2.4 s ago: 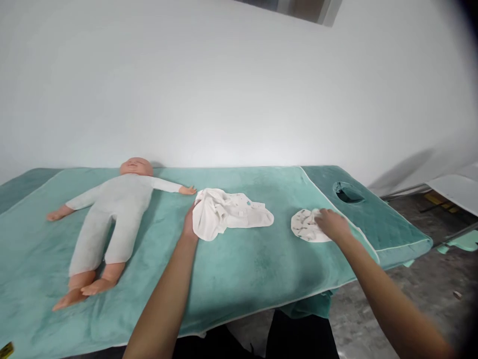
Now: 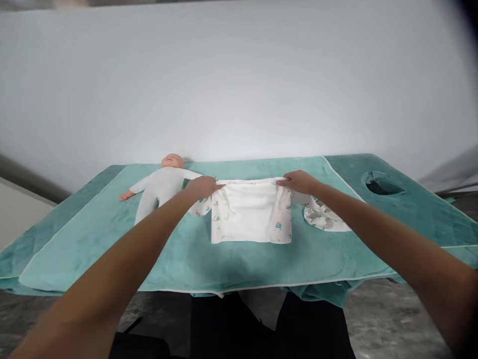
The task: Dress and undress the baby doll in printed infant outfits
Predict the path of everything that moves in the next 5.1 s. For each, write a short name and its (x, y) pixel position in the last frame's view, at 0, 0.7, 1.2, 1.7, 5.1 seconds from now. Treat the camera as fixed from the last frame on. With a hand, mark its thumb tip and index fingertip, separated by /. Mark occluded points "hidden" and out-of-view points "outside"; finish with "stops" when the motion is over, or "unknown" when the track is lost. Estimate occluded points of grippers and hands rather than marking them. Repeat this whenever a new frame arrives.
baby doll with white cloth body: (162, 186) (162, 186) (162, 186) (162, 186) (243, 196)
white printed baby shirt: (251, 210) (246, 200) (246, 200) (248, 201) (225, 208)
left hand: (226, 186)/(215, 187) (226, 195)/(227, 189) (218, 219)/(223, 218) (196, 199)/(196, 199) (223, 188)/(223, 186)
right hand: (276, 182)/(288, 187) (264, 190)/(263, 185) (278, 214)/(271, 214) (294, 190)/(299, 187) (257, 194)/(258, 184)

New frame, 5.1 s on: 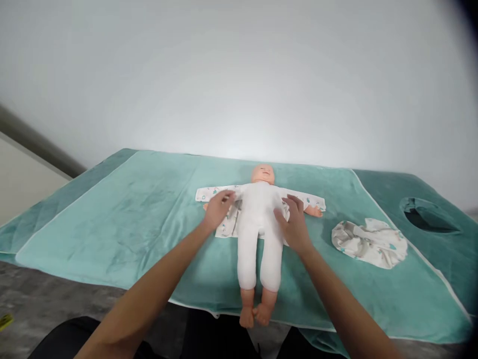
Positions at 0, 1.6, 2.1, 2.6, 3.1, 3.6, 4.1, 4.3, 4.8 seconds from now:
baby doll with white cloth body: (260, 213) (263, 204) (261, 207) (262, 209) (261, 209) (263, 209) (260, 204) (251, 198) (248, 203)
white printed baby shirt: (234, 216) (240, 217) (241, 214) (239, 213) (238, 211) (239, 214) (233, 206) (225, 200) (227, 193)
left hand: (235, 193)/(235, 191) (217, 186)/(218, 186) (237, 194)/(236, 189) unknown
right hand: (275, 209)/(277, 196) (255, 183)/(249, 177) (256, 183)/(252, 177) (257, 185)/(252, 180) (254, 187)/(250, 184) (282, 199)/(284, 205) (269, 201)/(273, 193) (257, 199)/(262, 187) (262, 201)/(261, 189)

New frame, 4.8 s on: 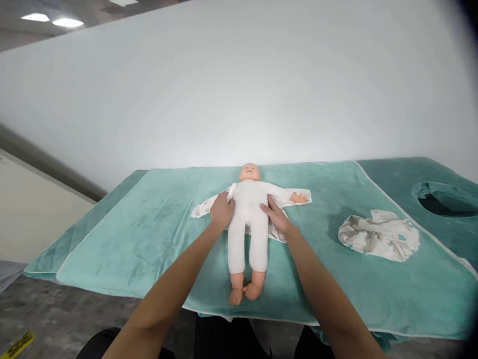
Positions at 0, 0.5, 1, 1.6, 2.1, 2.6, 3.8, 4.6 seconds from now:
white printed baby shirt: (229, 199) (227, 205) (222, 206) (232, 199) (227, 199) (270, 217) (285, 214) (277, 212)
left hand: (230, 200)/(231, 195) (223, 185)/(223, 182) (223, 220)/(219, 211) (252, 215)/(255, 210) (254, 193)/(256, 187) (270, 187)/(276, 180) (283, 202)/(281, 188) unknown
right hand: (261, 204)/(261, 192) (264, 201)/(265, 194) (264, 201)/(263, 193) (265, 202)/(262, 194) (265, 205)/(262, 192) (273, 200)/(273, 197) (295, 190)/(293, 183) (278, 200)/(277, 192)

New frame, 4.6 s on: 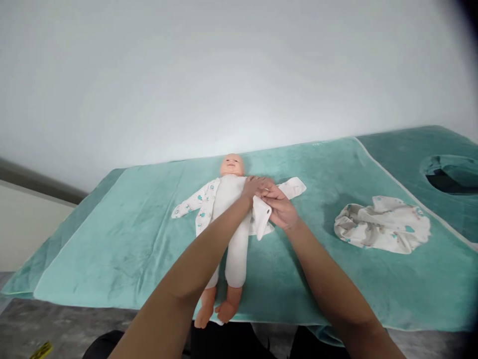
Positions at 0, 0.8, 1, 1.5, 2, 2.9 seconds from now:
baby doll with white cloth body: (220, 215) (214, 228) stops
white printed baby shirt: (260, 215) (234, 208) (225, 210) (225, 212) (227, 213) (232, 205)
right hand: (261, 200)/(261, 190) (250, 229)/(246, 222) (240, 242)/(235, 243) (248, 221)/(250, 208) (254, 221)/(257, 213) (293, 197)/(297, 203)

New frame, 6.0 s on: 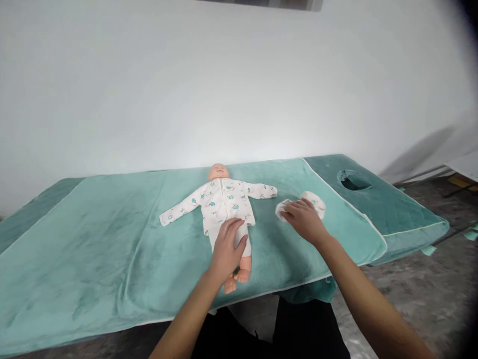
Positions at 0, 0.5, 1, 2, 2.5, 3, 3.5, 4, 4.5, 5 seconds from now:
white printed baby pants: (306, 205) (242, 217) (238, 229) (229, 244) (217, 229) (217, 257) (238, 277) (241, 296) (240, 283) (237, 256)
left hand: (245, 235)/(245, 219) (219, 201)/(212, 200) (172, 224)/(187, 214) (214, 192)/(219, 197) (214, 199)/(208, 193) (219, 216)/(220, 206) (239, 270)/(238, 263) (244, 282)/(250, 266) (244, 259)/(241, 260) (240, 223)/(235, 226)
right hand: (279, 213)/(285, 221) (246, 205)/(258, 208) (293, 165)/(288, 185) (246, 243)/(243, 238) (242, 229)/(237, 222) (233, 263)/(224, 257) (249, 263)/(246, 267) (258, 277)/(254, 279) (259, 263)/(253, 258) (252, 227)/(250, 224)

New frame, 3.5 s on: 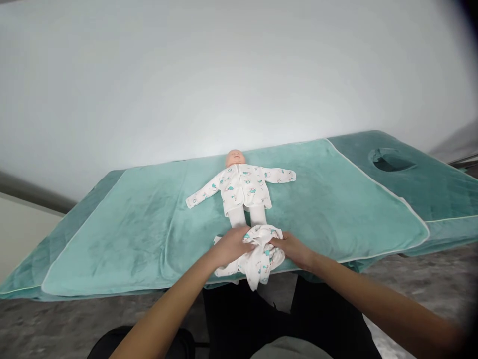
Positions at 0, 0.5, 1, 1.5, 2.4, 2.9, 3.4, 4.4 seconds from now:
white printed baby pants: (256, 253) (260, 268) (259, 257) (256, 234) (253, 233) (249, 238) stops
left hand: (257, 247)/(256, 241) (262, 256)/(267, 244) (261, 238)/(259, 238) (257, 205)/(253, 207) (251, 209)/(247, 198) (252, 219)/(252, 215) (244, 213)/(246, 210) (245, 229)/(247, 217)
right hand: (267, 242)/(264, 246) (276, 254)/(272, 256) (277, 242)/(270, 237) (269, 210)/(268, 207) (274, 216)/(267, 207) (255, 211)/(256, 210) (251, 208)/(247, 209) (242, 216)/(237, 216)

